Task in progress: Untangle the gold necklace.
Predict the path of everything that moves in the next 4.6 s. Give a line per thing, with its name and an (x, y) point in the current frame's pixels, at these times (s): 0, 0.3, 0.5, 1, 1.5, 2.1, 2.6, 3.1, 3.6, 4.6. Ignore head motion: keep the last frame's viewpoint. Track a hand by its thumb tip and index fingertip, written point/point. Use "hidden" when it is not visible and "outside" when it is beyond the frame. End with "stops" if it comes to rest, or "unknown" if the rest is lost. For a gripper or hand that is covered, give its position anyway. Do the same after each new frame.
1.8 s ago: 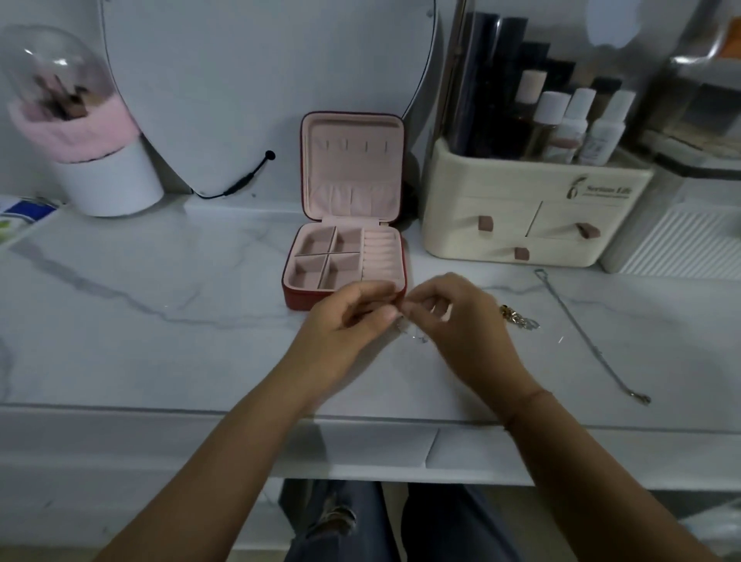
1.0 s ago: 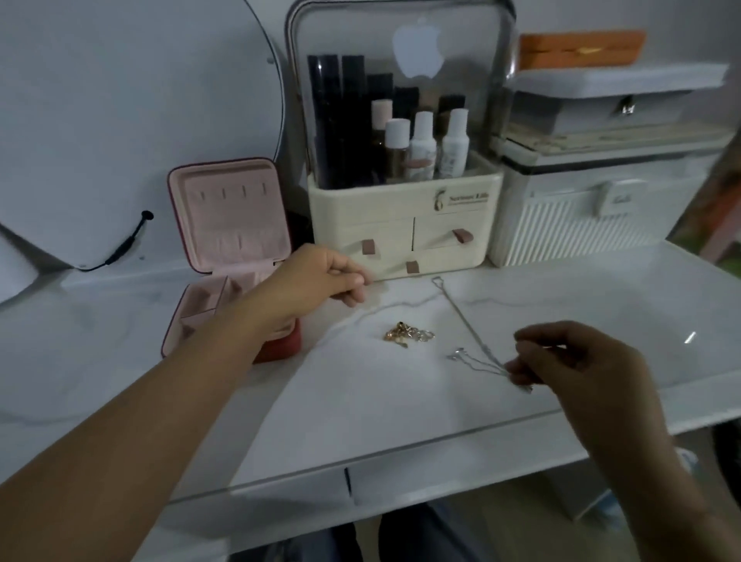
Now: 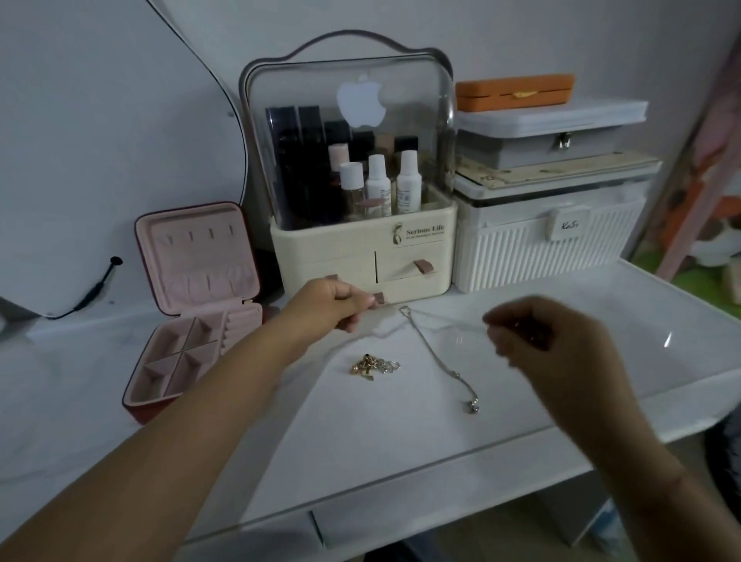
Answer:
thin silver necklace with oval pendant: (434, 315) (409, 355) (411, 361) (417, 378) (421, 374) stops
tangled gold necklace: (373, 366) (373, 366) (373, 366) (373, 366) (373, 366) (373, 366) (373, 366) (339, 322) (335, 312) (338, 313)
left hand: (369, 296)/(374, 304) (378, 300)/(378, 302) (386, 304)/(385, 305) (400, 331)/(400, 336) (402, 331)/(396, 306) (416, 322)/(417, 307) (335, 346)/(342, 326) (315, 271)/(335, 288) (335, 315)/(346, 316) (334, 321)/(341, 312)
right hand: (489, 330)/(482, 320) (441, 402)/(433, 399) (447, 407)/(433, 399) (449, 431)/(433, 411) (451, 437)/(452, 385) (463, 434)/(455, 392) (357, 366)/(347, 349) (330, 309)/(327, 314) (326, 297)/(320, 293) (339, 286)/(322, 283)

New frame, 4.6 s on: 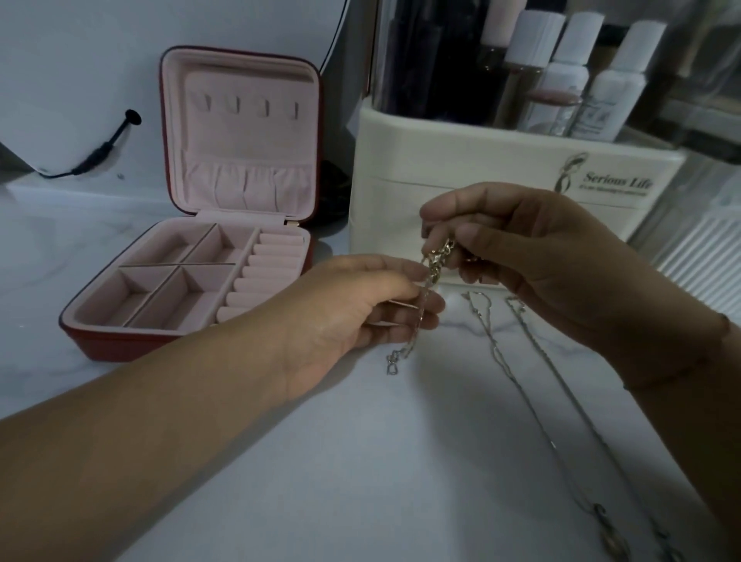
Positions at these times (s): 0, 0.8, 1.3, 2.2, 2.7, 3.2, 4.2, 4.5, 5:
tangled gold necklace: (431, 278) (426, 280) (419, 265) (421, 280) (427, 272) (435, 244) (448, 278) (447, 284) (441, 277)
left hand: (421, 288)/(438, 278) (380, 187)/(382, 211) (405, 243)/(411, 257) (420, 264)/(434, 264) (408, 274)/(425, 257) (395, 267)/(416, 269) (425, 280)/(447, 256) (451, 277)/(454, 273) (439, 276)/(448, 279)
right hand: (452, 232)/(427, 218) (449, 250)/(424, 238) (450, 233)/(435, 211) (440, 270)/(416, 257) (434, 255)/(441, 270) (463, 226)/(480, 238) (461, 237)/(433, 213) (455, 235)/(431, 212) (453, 231)/(433, 209)

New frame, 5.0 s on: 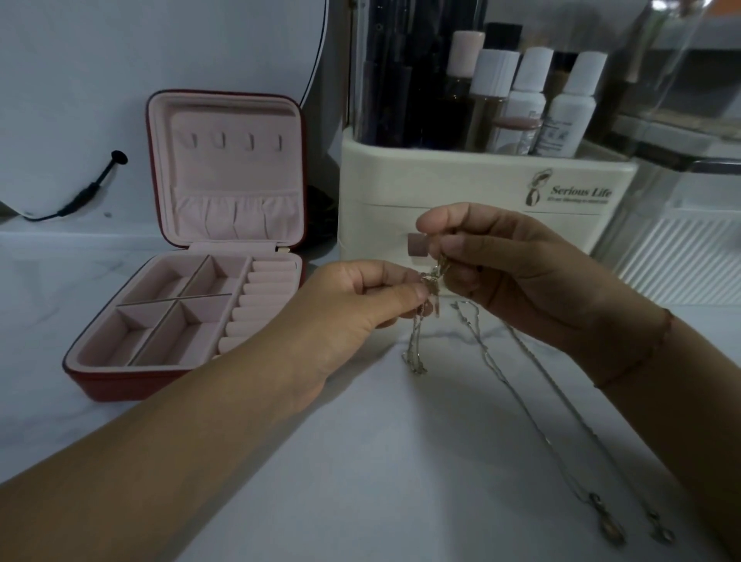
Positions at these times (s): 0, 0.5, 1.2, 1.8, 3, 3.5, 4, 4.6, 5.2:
tangled gold necklace: (430, 290) (417, 289) (418, 280) (430, 260) (416, 265) (439, 312) (429, 316) (422, 319) (427, 331)
left hand: (428, 291)/(437, 293) (420, 281)/(425, 285) (416, 274)/(423, 297) (376, 257)/(386, 264) (388, 227)/(401, 218) (400, 241)/(413, 234) (394, 231)/(406, 237) (397, 236)/(409, 239) (401, 243)/(409, 242)
right hand: (438, 250)/(418, 231) (425, 275)/(423, 280) (430, 255)/(447, 266) (460, 220)/(470, 236) (436, 247)/(438, 258) (414, 298)/(404, 282) (411, 302)/(414, 297) (400, 310)/(402, 304) (401, 326)/(410, 325)

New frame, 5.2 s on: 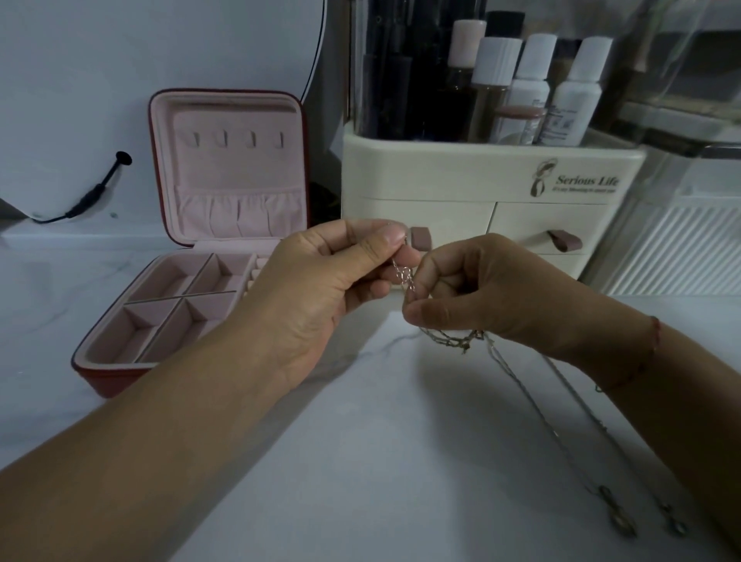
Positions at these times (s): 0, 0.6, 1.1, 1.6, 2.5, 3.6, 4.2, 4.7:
tangled gold necklace: (431, 324) (434, 329) (440, 316) (445, 304) (435, 299) (418, 286) (422, 270) (427, 269)
left hand: (403, 236)/(412, 235) (408, 245)/(417, 239) (405, 246)/(409, 237) (409, 262)/(408, 242) (394, 265)/(420, 259) (419, 273)/(428, 273) (415, 271)/(422, 272) (415, 282)/(422, 279)
right hand: (405, 319)/(414, 319) (412, 323)/(417, 320) (416, 291)/(430, 297) (427, 255)/(437, 271) (441, 255)/(418, 236) (436, 269)/(420, 242) (431, 263)/(427, 270) (446, 245)/(429, 252)

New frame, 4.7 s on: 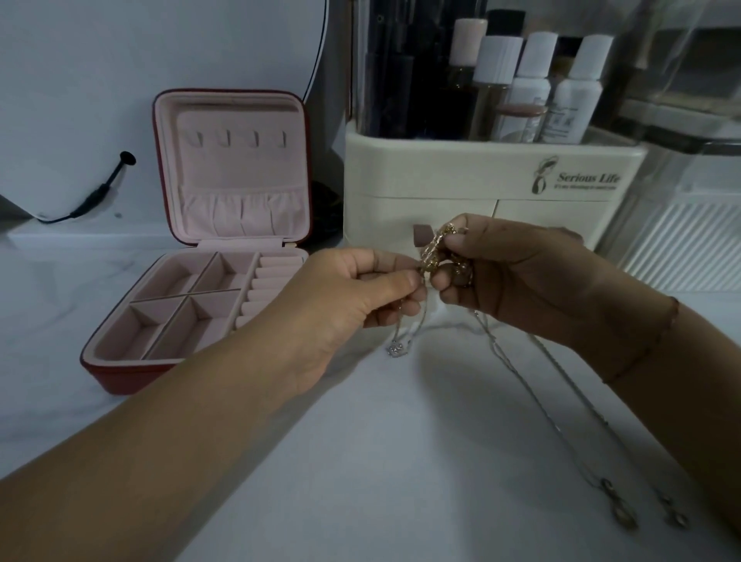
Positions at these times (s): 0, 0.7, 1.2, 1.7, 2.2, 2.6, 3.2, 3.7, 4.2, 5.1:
tangled gold necklace: (430, 267) (426, 262) (418, 275) (436, 254) (429, 273) (422, 275) (439, 242) (445, 235) (437, 271) (432, 263)
left hand: (418, 279)/(425, 276) (418, 268)/(426, 269) (419, 265)/(426, 266) (422, 306)/(432, 307) (438, 260)/(441, 269) (395, 223)/(407, 240) (406, 258)/(409, 266) (389, 244)/(379, 261) (443, 263)/(443, 258) (396, 235)/(417, 255)
right hand: (448, 242)/(431, 249) (452, 246)/(434, 249) (424, 277)/(422, 280) (455, 218)/(464, 234) (439, 255)/(433, 265) (429, 274)/(447, 301) (472, 207)/(464, 220) (482, 195)/(469, 197) (448, 230)/(425, 227) (437, 250)/(444, 262)

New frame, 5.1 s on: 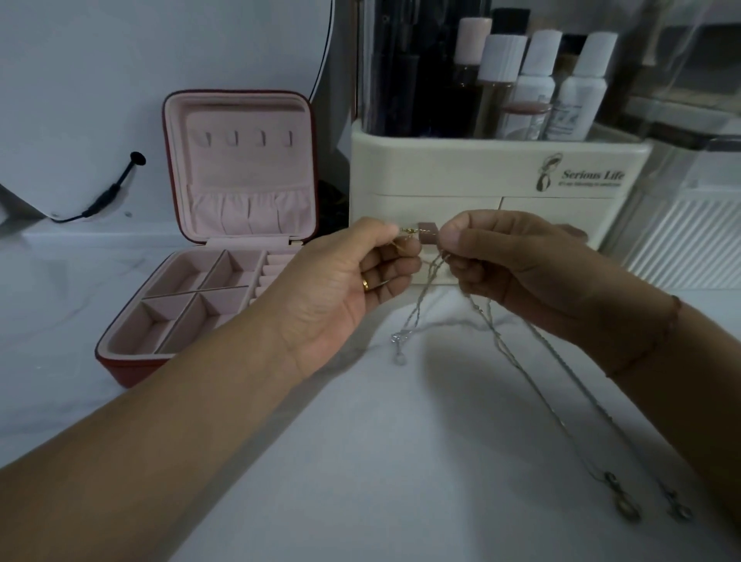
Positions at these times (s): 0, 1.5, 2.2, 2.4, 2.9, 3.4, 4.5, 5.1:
tangled gold necklace: (437, 260) (449, 258) (417, 276) (412, 277) (422, 241) (428, 244) (439, 241) (439, 255)
left hand: (401, 233)/(422, 251) (434, 274)/(439, 281) (414, 256)/(416, 271) (411, 241)/(427, 269) (409, 225)/(406, 256) (415, 270)/(413, 246) (403, 262)/(412, 259) (435, 259)/(437, 255)
right hand: (442, 246)/(448, 258) (459, 212)/(463, 232) (426, 269)/(435, 275) (426, 282)/(426, 288) (455, 229)/(448, 243) (454, 233)/(470, 232) (481, 182)/(469, 211) (460, 217)/(425, 220)

